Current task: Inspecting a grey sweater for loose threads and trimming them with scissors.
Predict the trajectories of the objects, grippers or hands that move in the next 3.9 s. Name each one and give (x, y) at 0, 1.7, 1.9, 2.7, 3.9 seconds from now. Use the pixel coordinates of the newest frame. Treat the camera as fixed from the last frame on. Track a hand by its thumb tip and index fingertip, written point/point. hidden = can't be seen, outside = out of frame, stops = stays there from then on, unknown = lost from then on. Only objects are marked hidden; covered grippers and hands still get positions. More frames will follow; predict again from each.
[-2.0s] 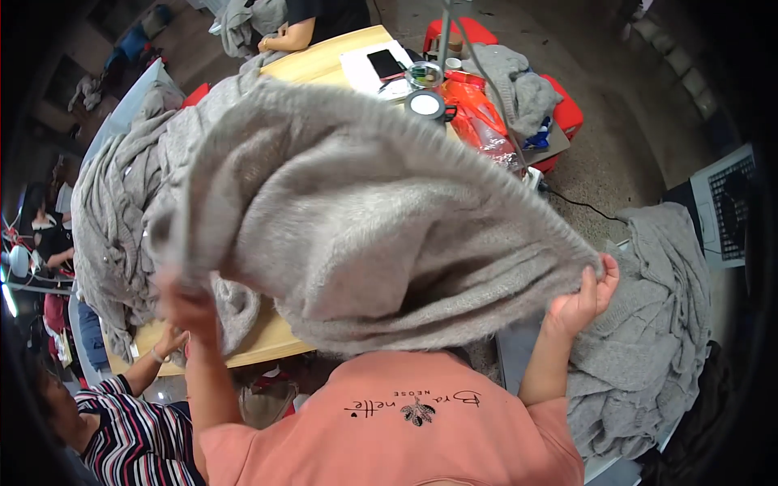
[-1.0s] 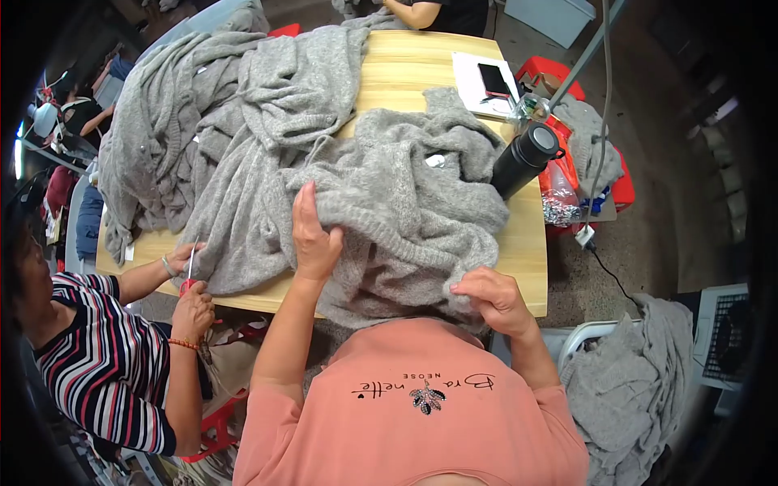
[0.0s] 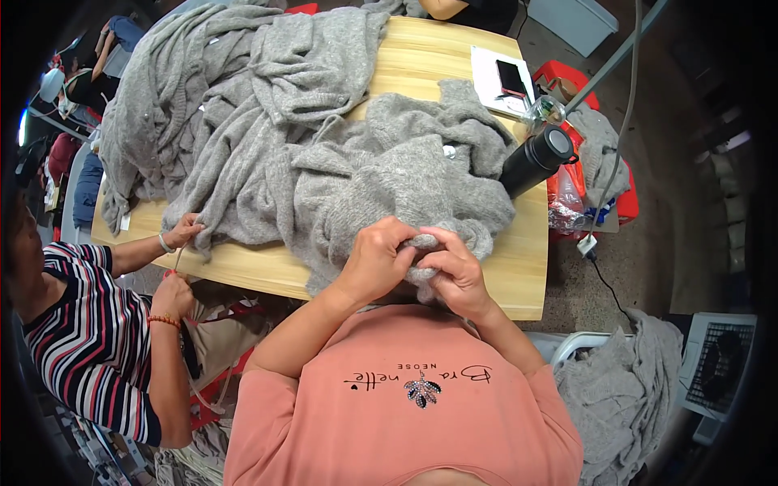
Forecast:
grey knit cardigan: (395, 207) (378, 321) (388, 301) (433, 211) (430, 213)
left hand: (411, 248)/(415, 237) (371, 244)/(380, 225) (328, 234)/(360, 224) (427, 267)/(424, 265) (424, 263)/(428, 261)
right hand: (436, 274)/(423, 265) (452, 272)/(450, 257) (437, 292)/(443, 255) (445, 273)/(443, 266) (440, 285)/(438, 278)

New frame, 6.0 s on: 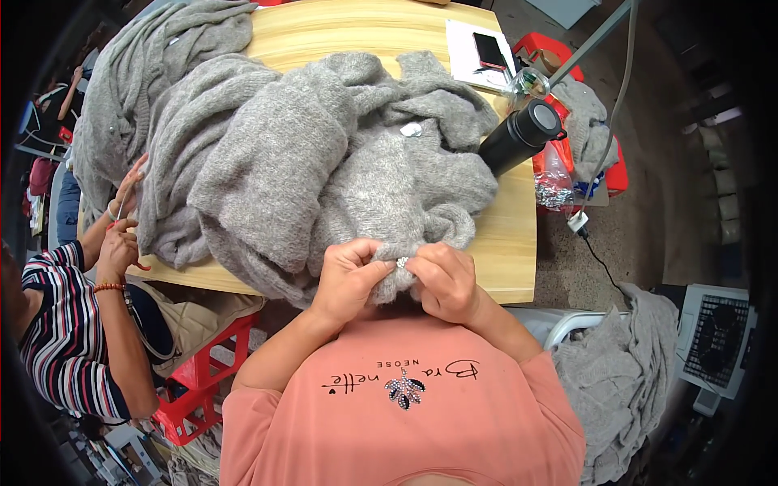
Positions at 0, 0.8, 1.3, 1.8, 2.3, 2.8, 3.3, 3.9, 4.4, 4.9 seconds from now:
grey knit cardigan: (395, 207) (393, 199) (394, 196) (392, 197) (395, 197) (396, 193) (403, 198) (418, 210) (421, 217) (421, 207)
left hand: (387, 257)/(387, 257) (382, 260)/(388, 246) (367, 261)/(384, 245) (390, 257)/(396, 249) (402, 255)/(402, 251) (392, 257)/(390, 254) (402, 272)/(399, 272) (367, 230)/(369, 234) (417, 249)/(412, 255) (377, 207)/(381, 213)
right hand: (415, 271)/(413, 262) (411, 261)/(402, 250) (405, 263)/(402, 254) (418, 249)/(416, 239) (425, 258)/(414, 238) (405, 262)/(404, 258) (407, 264)/(401, 259) (488, 276)/(477, 264) (451, 329)/(441, 325) (500, 238)/(497, 219)

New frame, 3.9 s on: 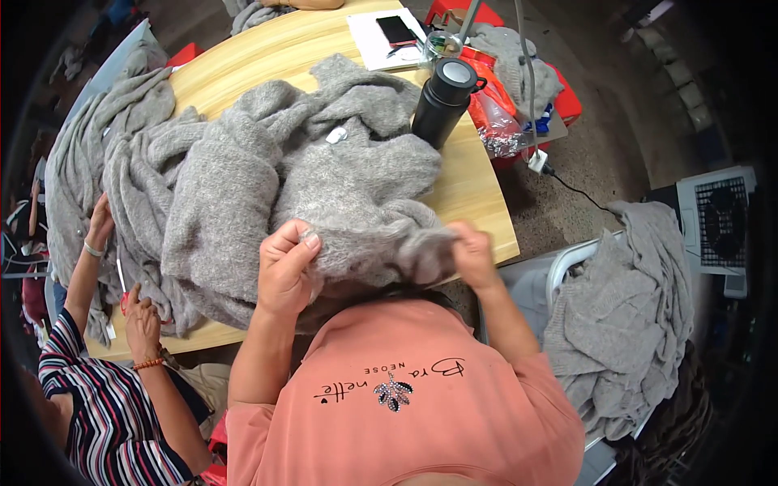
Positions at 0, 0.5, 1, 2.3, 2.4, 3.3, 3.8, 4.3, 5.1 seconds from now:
left hand: (312, 242)/(314, 246) (363, 244)/(362, 251) (320, 218)/(325, 222) (353, 250)/(351, 240) (353, 251)/(352, 241) (351, 256)/(351, 254) (357, 262)/(360, 259) (357, 256)/(358, 248) (361, 257)/(360, 259)
right hand: (455, 244)/(439, 237) (423, 307)/(407, 307) (447, 204)/(434, 188) (380, 242)/(360, 236) (380, 240)/(356, 232) (389, 260)/(374, 249) (388, 268)/(377, 252) (392, 250)/(384, 241) (373, 248)/(368, 243)

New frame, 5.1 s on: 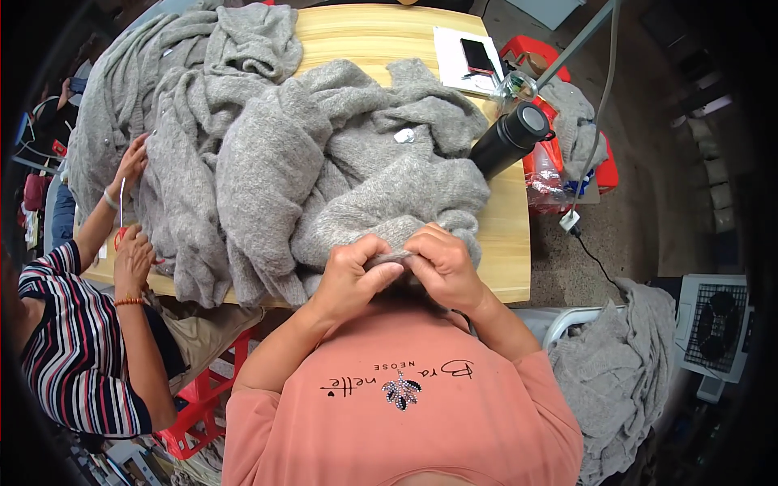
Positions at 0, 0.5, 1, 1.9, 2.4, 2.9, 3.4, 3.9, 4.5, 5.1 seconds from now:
grey knit cardigan: (391, 209) (398, 209) (404, 215) (392, 214) (393, 206) (389, 205) (387, 208) (388, 211) (388, 214) (429, 239)
left hand: (392, 264)/(391, 266) (380, 251)/(379, 251) (361, 235)/(365, 235) (396, 262)/(400, 264) (393, 265)/(396, 258) (383, 259)/(386, 251) (380, 254)/(384, 252) (373, 259)/(371, 255) (391, 270)/(389, 268) (388, 244)/(387, 246)
right hand: (409, 260)/(406, 253) (428, 256)/(444, 252) (465, 261)/(467, 242) (416, 280)/(411, 270) (409, 267)/(405, 257) (396, 256)/(397, 249) (398, 265)/(406, 267) (435, 229)/(438, 227) (401, 268)/(404, 265) (451, 285)/(454, 268)

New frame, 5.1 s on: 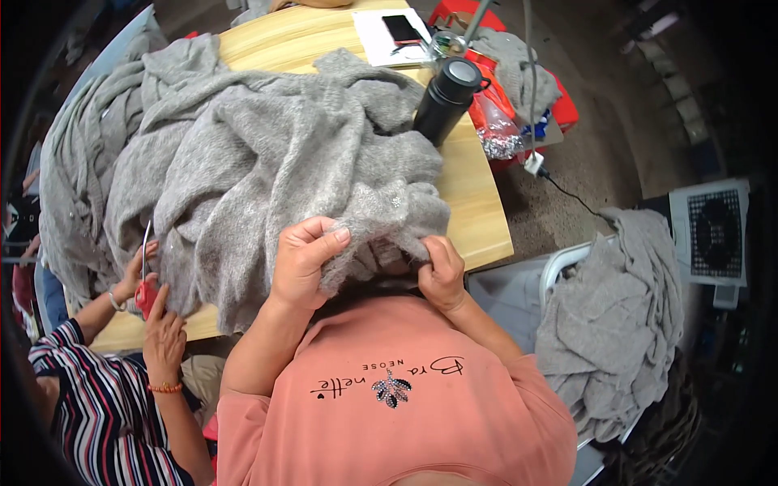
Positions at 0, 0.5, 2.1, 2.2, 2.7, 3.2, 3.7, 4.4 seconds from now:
grey knit cardigan: (389, 219) (413, 244) (318, 215) (312, 203) (300, 183) (302, 191) (436, 258) (650, 367)
left hand: (345, 235)/(346, 237) (374, 258)/(370, 262) (361, 253)/(365, 246) (359, 252)/(363, 246) (361, 244)/(364, 238) (353, 273)/(352, 267) (388, 238)/(399, 203) (484, 367)/(507, 356)
right hand: (428, 258)/(424, 241) (498, 265)/(497, 251) (389, 253)/(375, 242) (388, 251)/(376, 243) (387, 246)/(381, 236) (416, 261)/(414, 261) (429, 320)/(434, 318) (477, 330)/(473, 317)

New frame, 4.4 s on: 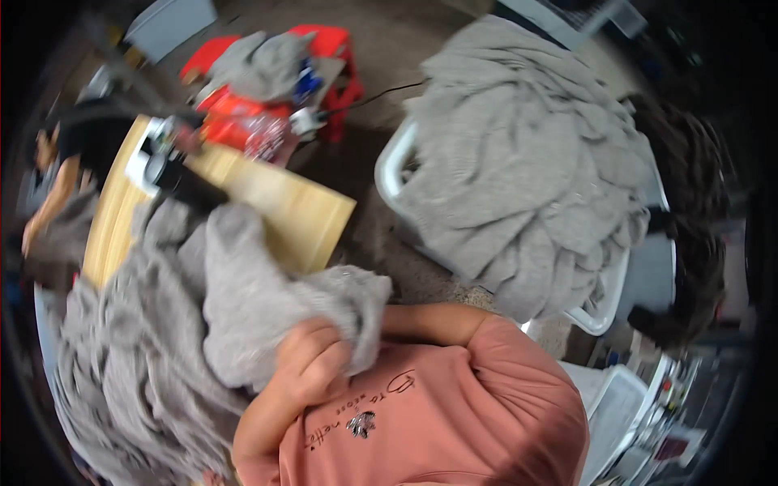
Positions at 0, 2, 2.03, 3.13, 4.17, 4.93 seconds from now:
grey knit cardigan: (286, 310) (590, 180) (586, 174) (383, 179) stops
grey knit cardigan: (113, 422) (113, 422) (113, 422) (113, 422) (128, 370) (97, 401)
left hand: (347, 351)/(340, 334) (590, 275)/(601, 267) (600, 272)/(612, 260) (245, 455)/(233, 435) (205, 396)/(196, 402) (159, 327)/(154, 305)
right hand: (371, 299)/(357, 294) (570, 259)/(575, 253) (572, 260)/(577, 253) (296, 323)/(257, 308) (213, 367)/(192, 377) (180, 220)/(180, 199)

